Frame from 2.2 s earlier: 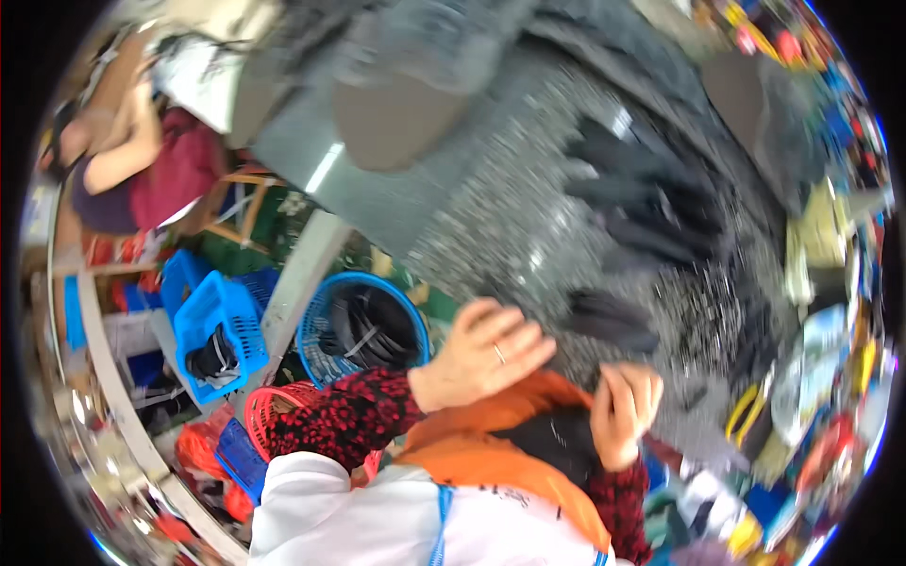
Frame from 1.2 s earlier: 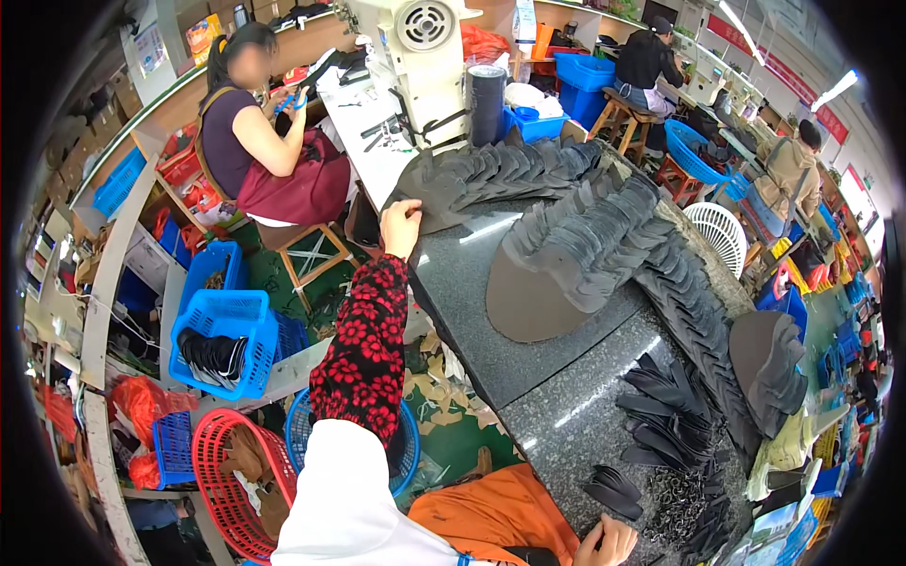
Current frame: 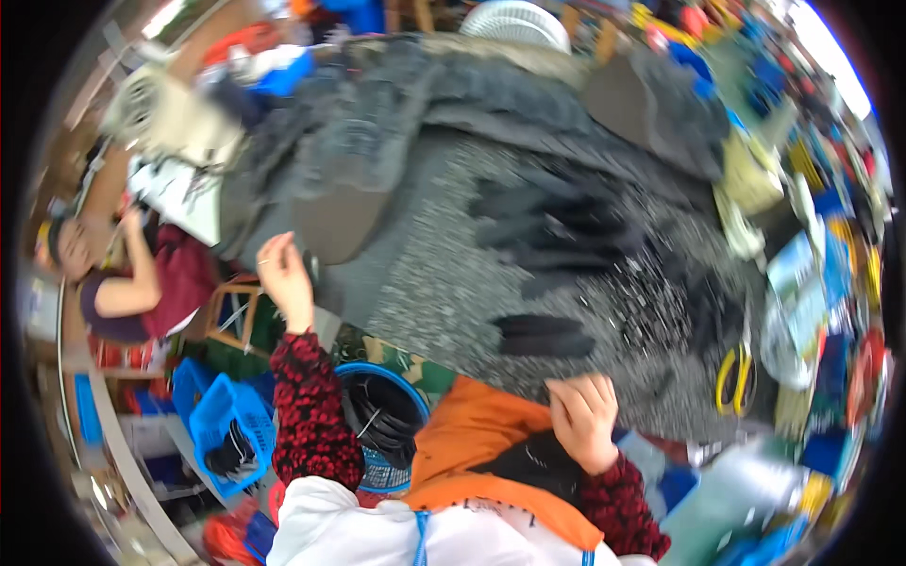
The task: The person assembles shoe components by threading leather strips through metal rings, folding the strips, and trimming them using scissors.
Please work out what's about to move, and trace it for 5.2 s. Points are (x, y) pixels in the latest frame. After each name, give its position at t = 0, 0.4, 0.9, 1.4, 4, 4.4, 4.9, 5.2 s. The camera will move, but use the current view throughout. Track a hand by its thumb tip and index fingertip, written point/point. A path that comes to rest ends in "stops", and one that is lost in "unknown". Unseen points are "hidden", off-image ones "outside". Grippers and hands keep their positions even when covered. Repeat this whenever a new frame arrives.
bunch of narrow black leather strips: (664, 383) (664, 383) (661, 378) (606, 384) (610, 363) (585, 361) (619, 374) hidden
narrow black leather strip: hidden hidden hidden hidden (575, 347) (587, 329) stops
left hand: (290, 245)/(290, 236) (485, 317)/(497, 301) (529, 329)/(547, 311) (585, 398)/(601, 381) (566, 356)/(569, 350) (580, 370)/(585, 366) (583, 364)/(585, 357) (596, 376)/(604, 362)
right hand: (557, 393)/(554, 383) (569, 395)/(566, 381) (653, 385)/(672, 379) (608, 397)/(618, 381) (609, 379)/(614, 362) (590, 384)/(598, 360) (614, 381)/(622, 372) (611, 379)/(614, 364)

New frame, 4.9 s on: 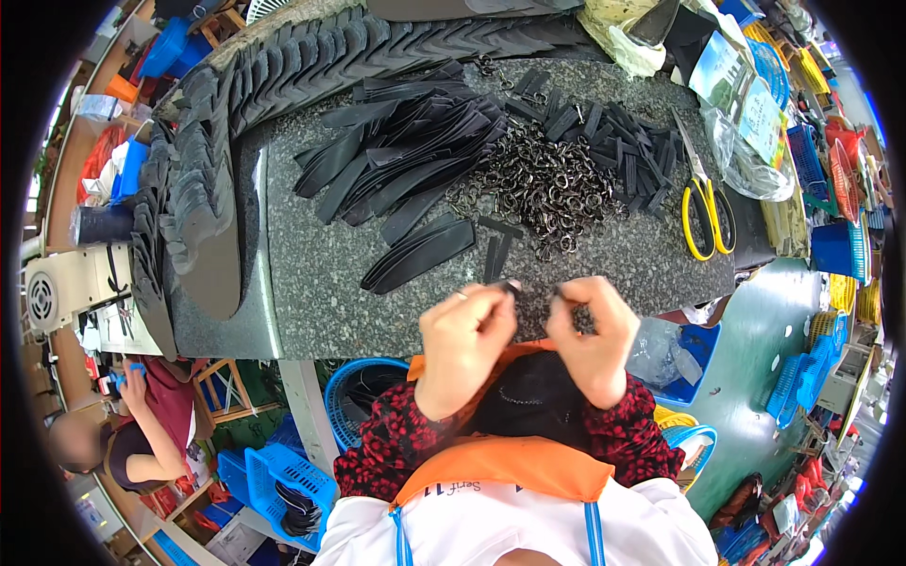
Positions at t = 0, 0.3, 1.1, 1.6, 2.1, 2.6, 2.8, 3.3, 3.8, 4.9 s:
black leather strap with metal buckle: hidden hidden hidden hidden (246, 260) (279, 262) (291, 263) (278, 248) (262, 230) (262, 230)
black leather strap with metal buckle: hidden hidden hidden hidden hidden (291, 315) (292, 307) (295, 290) (303, 303) (259, 307)
bunch of narrow black leather strips: (558, 293) hidden hidden hidden (554, 267) (549, 281) (541, 279) (544, 273) hidden (580, 253)
left hand: (509, 302)/(507, 293) (530, 309)/(531, 289) (184, 238)/(177, 230) (159, 261)/(157, 259) (267, 285)/(256, 287) (368, 254)/(348, 231) (290, 295)/(278, 275) (283, 296)/(287, 282) (286, 311)/(300, 292) (395, 300)/(396, 289)
right hand: (557, 302)/(559, 290) (552, 301)/(545, 285) (583, 265)/(579, 258) (567, 274)/(564, 264) (553, 280)/(553, 268) (553, 287)/(553, 276) (546, 285)/(544, 275) (546, 286)/(546, 277) (575, 272)/(580, 264) (565, 262)/(570, 258)

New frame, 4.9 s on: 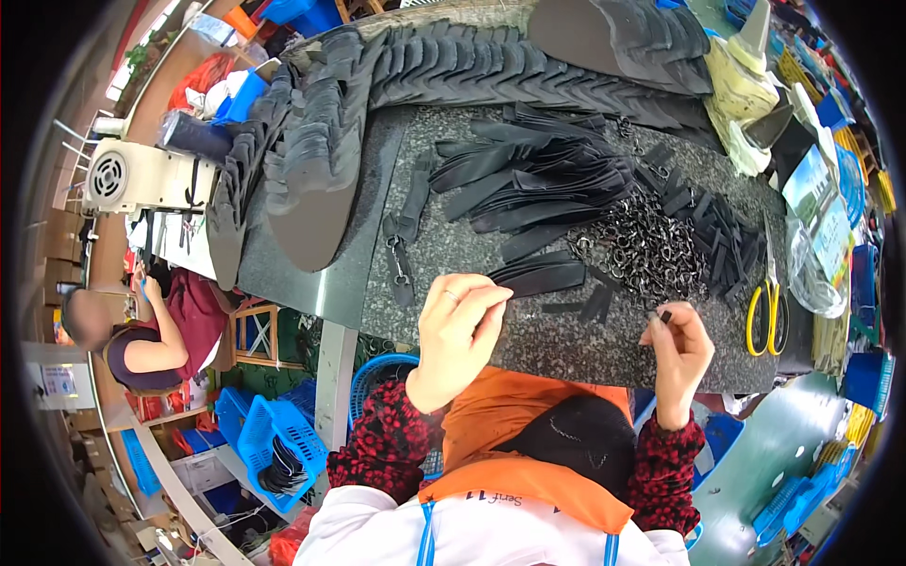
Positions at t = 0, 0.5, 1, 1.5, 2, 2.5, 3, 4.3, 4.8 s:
black leather strap with metal buckle: (416, 195) (416, 195) (418, 184) (417, 200) (365, 222) (328, 473) outside hidden hidden
metal ring buckle: hidden hidden hidden hidden hidden hidden hidden (591, 377) (547, 345)
bunch of narrow black leather strips: (664, 317) (600, 340) (603, 326) (600, 325) (591, 325) hidden hidden (608, 366) (570, 343)
left hand: (501, 308)/(509, 298) (582, 353)/(589, 334) (415, 224)/(409, 196) (396, 219)/(404, 205) (334, 245)/(345, 230) (326, 467)/(327, 466) outside (579, 366)/(591, 385) (544, 351)/(550, 352)
right hand: (649, 321)/(655, 319) (601, 346)/(605, 339) (607, 330)/(607, 323) (608, 330)/(605, 325) (599, 332)/(599, 324) (551, 329)/(545, 326) (542, 318)/(539, 313) (601, 368)/(595, 362) (585, 349)/(562, 339)

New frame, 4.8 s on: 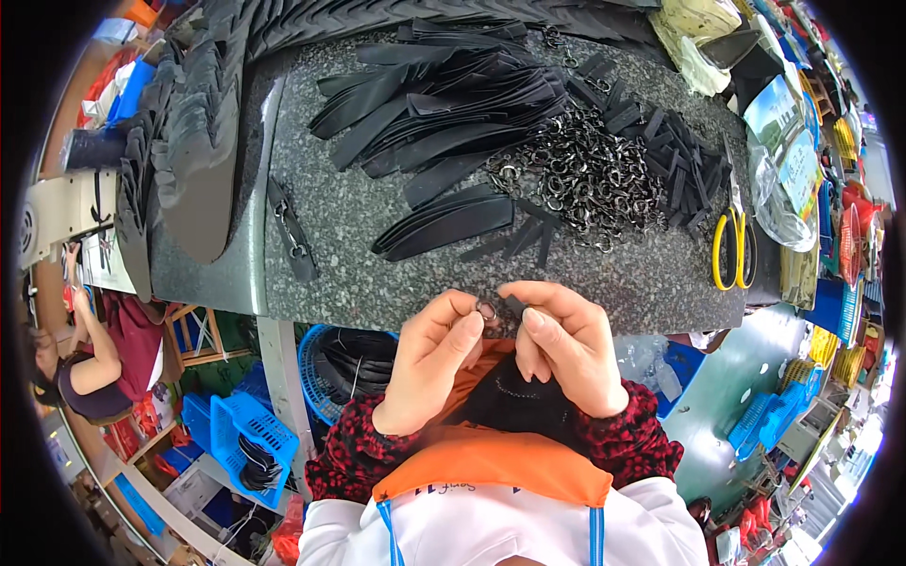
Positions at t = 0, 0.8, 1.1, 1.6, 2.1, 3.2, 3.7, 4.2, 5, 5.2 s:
wide black leather strip: hidden hidden hidden hidden (484, 216) (528, 301) (519, 316) (526, 333) (518, 306) (493, 286)
metal ring buckle: (484, 310) (483, 328) (483, 334) (495, 326) (568, 289) (522, 316) hidden hidden (528, 309) (496, 312)
bunch of narrow black leather strips: (512, 304) (505, 310) (503, 313) (500, 321) hidden hidden hidden hidden hidden hidden
left hand: (482, 319)/(490, 316) (481, 332)/(488, 320) (486, 339)/(494, 329) (481, 330)/(494, 330) (473, 240)/(475, 208) (514, 330)/(524, 292) (506, 323)/(514, 306) (513, 329)/(508, 307) (488, 314)/(488, 290) (475, 295)/(489, 292)
right hand: (533, 310)/(502, 299) (510, 349)/(502, 311) (516, 333)/(505, 297) (508, 328)/(513, 312) (577, 299)/(587, 289) (535, 312)/(543, 302) (530, 319)/(538, 303) (539, 319)/(532, 303) (529, 325)/(530, 323) (513, 336)/(524, 326)

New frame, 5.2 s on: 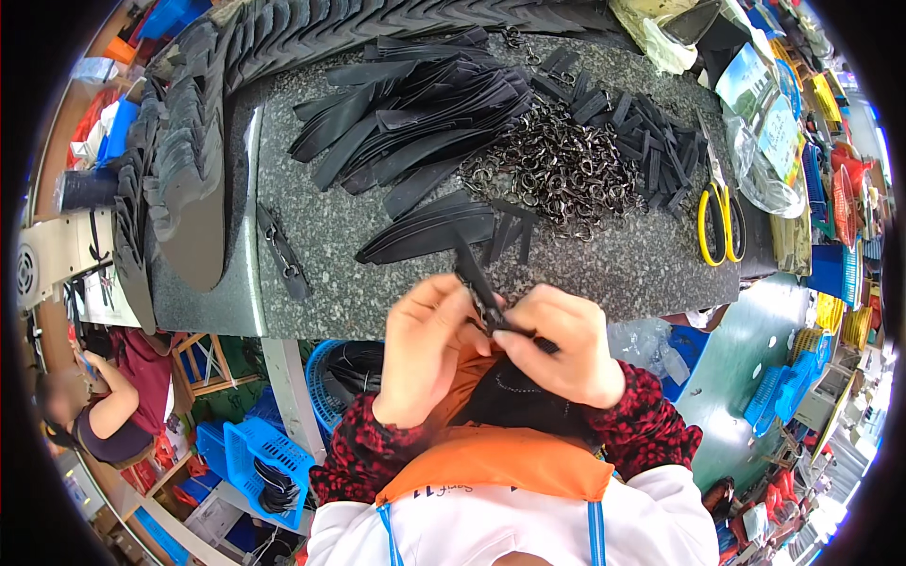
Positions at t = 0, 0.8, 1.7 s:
wide black leather strip: (478, 286) (463, 303) (484, 280)
metal ring buckle: (484, 311) (464, 322) (469, 304)
left hand: (462, 296)/(475, 292) (448, 309)/(448, 299) (460, 304)/(474, 277)
right hand: (503, 333)/(512, 322) (575, 249)/(577, 231) (545, 241)/(535, 226)

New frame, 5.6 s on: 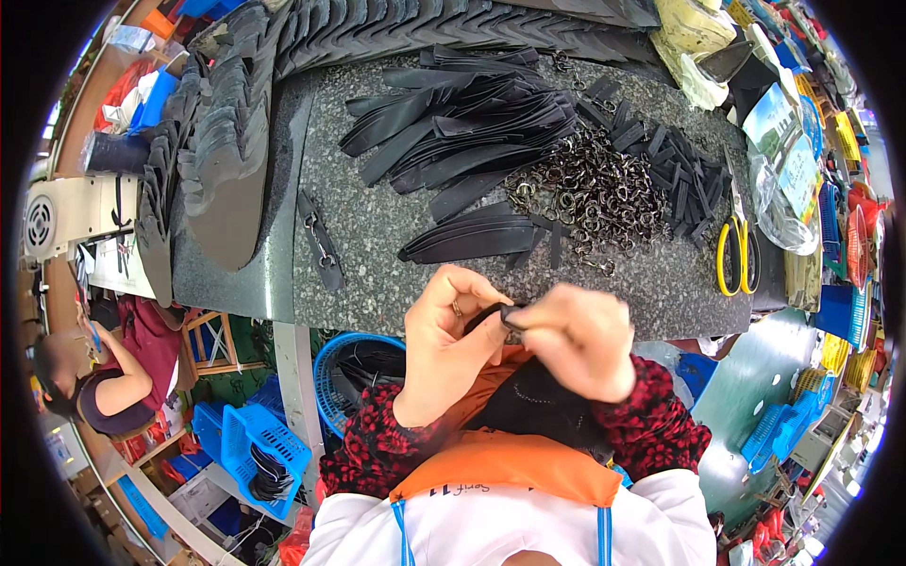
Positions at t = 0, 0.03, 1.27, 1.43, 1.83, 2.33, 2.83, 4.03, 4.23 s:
wide black leather strip: (495, 317) (497, 318) (507, 313) (505, 311) (308, 218) (315, 228) (323, 231) stops
metal ring buckle: (510, 325) (510, 325) (508, 317) (508, 316) (323, 222) (322, 226) (317, 232) stops
left hand: (508, 313)/(501, 298) (508, 311)/(497, 297) (510, 326)/(518, 314) (481, 300)/(514, 294) (323, 244)/(321, 232) (332, 272)/(324, 255) (339, 285)/(336, 283) (556, 218)/(548, 208) (549, 216)/(537, 206)
right hand: (530, 330)/(521, 306) (539, 323)/(526, 298) (530, 293)/(527, 305) (552, 266)/(542, 293) (575, 270)/(565, 288) (587, 281)/(594, 251) (596, 261)/(601, 238) (575, 279)/(573, 258) (571, 280)/(573, 280)

